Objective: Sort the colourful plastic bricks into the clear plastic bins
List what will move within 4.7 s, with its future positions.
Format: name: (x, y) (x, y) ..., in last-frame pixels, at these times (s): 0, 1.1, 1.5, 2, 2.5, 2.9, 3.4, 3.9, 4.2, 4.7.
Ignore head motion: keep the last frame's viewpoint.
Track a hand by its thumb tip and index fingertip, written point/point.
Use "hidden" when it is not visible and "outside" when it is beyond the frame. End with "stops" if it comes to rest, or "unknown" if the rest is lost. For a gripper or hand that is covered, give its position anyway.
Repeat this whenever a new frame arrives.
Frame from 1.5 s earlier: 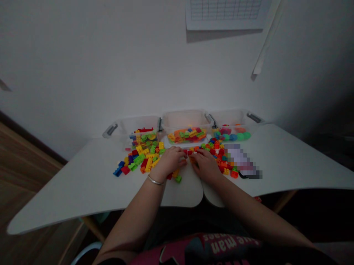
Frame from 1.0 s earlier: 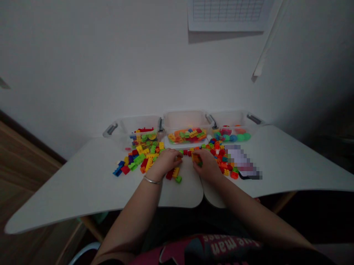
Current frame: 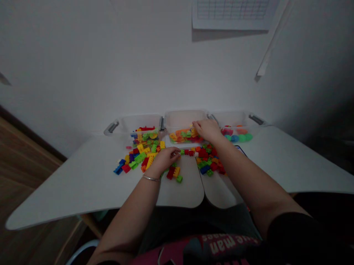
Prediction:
small yellow brick: (179, 153) (178, 150) (178, 150) (186, 142) (194, 123) (191, 131) hidden hidden hidden hidden
left hand: (179, 155)/(181, 153) (178, 151)/(176, 145) (179, 153)/(178, 146) (179, 153)/(179, 146) (177, 153)/(180, 152) stops
right hand: (193, 123)/(195, 126) (182, 155)/(177, 149) (182, 154)/(178, 148) (188, 145)/(185, 142) (196, 123)/(192, 123) (186, 129)/(187, 128) (188, 140)/(185, 140) (187, 156)/(185, 153) stops

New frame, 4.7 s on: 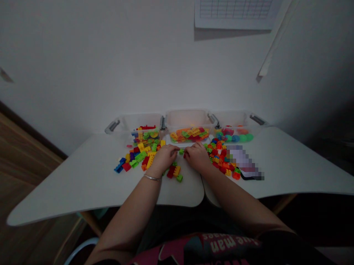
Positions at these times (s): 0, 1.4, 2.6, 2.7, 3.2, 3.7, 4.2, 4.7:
red brick: (186, 154) (193, 126) (194, 130) stops
small green brick: (181, 152) (177, 154) (181, 148) (181, 149) (182, 151) (186, 138) (200, 121) hidden
left hand: (176, 152)/(179, 150) (175, 155)/(178, 151) (178, 149)/(176, 143) (179, 150)/(177, 145) (179, 149)/(178, 147) (177, 148)/(178, 146) (173, 147)/(176, 146) (168, 146)/(170, 144)
right hand: (186, 153)/(186, 154) (193, 123)/(192, 124) (181, 155)/(178, 146) (181, 155)/(178, 148) (183, 154)/(179, 148) (190, 142)/(185, 140) (203, 124)/(196, 120) (195, 126)/(195, 124)

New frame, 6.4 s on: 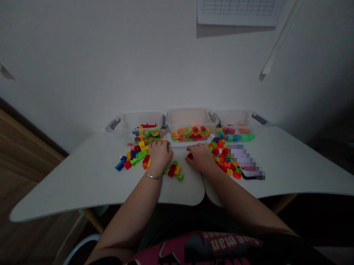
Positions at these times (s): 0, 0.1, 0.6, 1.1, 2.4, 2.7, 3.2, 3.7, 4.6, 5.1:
small red brick: (190, 156) (190, 156) (192, 143) (202, 119) hidden hidden hidden hidden hidden hidden
lime green brick: hidden hidden hidden hidden hidden hidden (177, 149) (183, 149) (207, 117) (202, 122)
left hand: (168, 149)/(169, 145) (168, 149)/(168, 145) (167, 149)/(166, 147) (167, 148)/(164, 147) (172, 150)/(165, 148) (171, 151)/(167, 149) (178, 151)/(178, 151) (181, 152)/(181, 148) (166, 147)/(162, 143) (167, 148)/(164, 145)
right hand: (188, 158)/(188, 152) (188, 158)/(189, 152) (189, 146)/(189, 140) (202, 119)/(201, 111) (185, 149)/(183, 146) (185, 155)/(183, 151) (186, 151)/(182, 146) (183, 152)/(181, 148) (208, 120)/(204, 115) (202, 122)/(198, 121)

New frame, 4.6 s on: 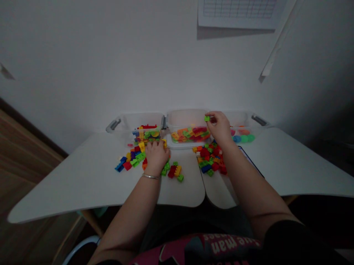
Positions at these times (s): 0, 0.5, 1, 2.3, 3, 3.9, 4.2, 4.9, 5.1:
long yellow brick: (165, 143) (165, 143) (165, 143) (170, 148) (172, 150) (186, 146) (204, 120) (193, 134) (193, 134)
left hand: (167, 148)/(163, 143) (167, 149)/(164, 146) (167, 148)/(163, 148) (169, 151)/(170, 146) (172, 151)/(170, 148) (182, 151)/(182, 143) (174, 148)/(176, 144) (172, 150)/(173, 146) (172, 151)/(174, 150)
right hand: (209, 121)/(205, 116) (203, 124)/(199, 122) (203, 122)/(199, 118) (189, 152)/(185, 151) (189, 151)/(185, 150) (190, 144)/(187, 141) (208, 123)/(205, 120) (201, 125)/(200, 127) (202, 125)/(199, 125)

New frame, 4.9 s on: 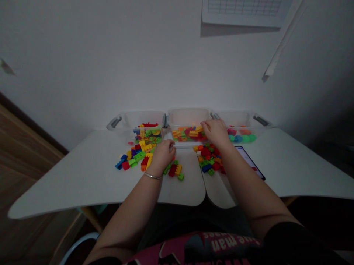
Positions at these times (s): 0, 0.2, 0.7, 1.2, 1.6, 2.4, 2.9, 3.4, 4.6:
long red brick: hidden hidden hidden (203, 151) (203, 149) (189, 158) (192, 157) (195, 145) (196, 129)
dark red brick: hidden hidden hidden hidden hidden (181, 158) (180, 158) (178, 154) (177, 149)
left hand: (173, 148)/(174, 145) (173, 149)/(174, 148) (173, 149)/(175, 149) (174, 148)/(176, 150) (175, 148)/(177, 149) (176, 147)/(179, 147) (179, 152)/(181, 152) (180, 156)/(181, 156) (178, 151)/(181, 149)
right hand: (202, 123)/(201, 126) (204, 124)/(201, 124) (203, 143)/(201, 141) (200, 154)/(200, 150) (200, 151)/(198, 149) (186, 161)/(182, 154) (191, 158)/(194, 157) (194, 146)/(194, 145) (193, 124)/(192, 125)

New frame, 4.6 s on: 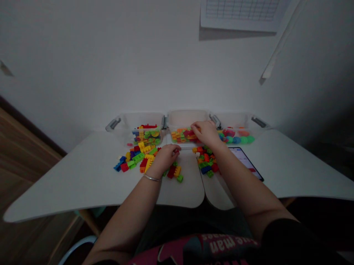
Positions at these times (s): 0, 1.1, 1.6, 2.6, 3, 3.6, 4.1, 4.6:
dark red brick: (176, 151) (182, 148) (185, 148) (204, 130) hidden hidden hidden hidden
left hand: (177, 153)/(180, 150) (183, 152)/(187, 145) (183, 151)/(185, 145) (175, 149)/(177, 147) stops
right hand: (192, 126)/(191, 127) (182, 149)/(184, 147) (185, 147)/(187, 147) (203, 125)/(202, 128) (210, 126)/(207, 125) (200, 149)/(200, 149) (200, 151)/(195, 149) (196, 150)/(195, 148)

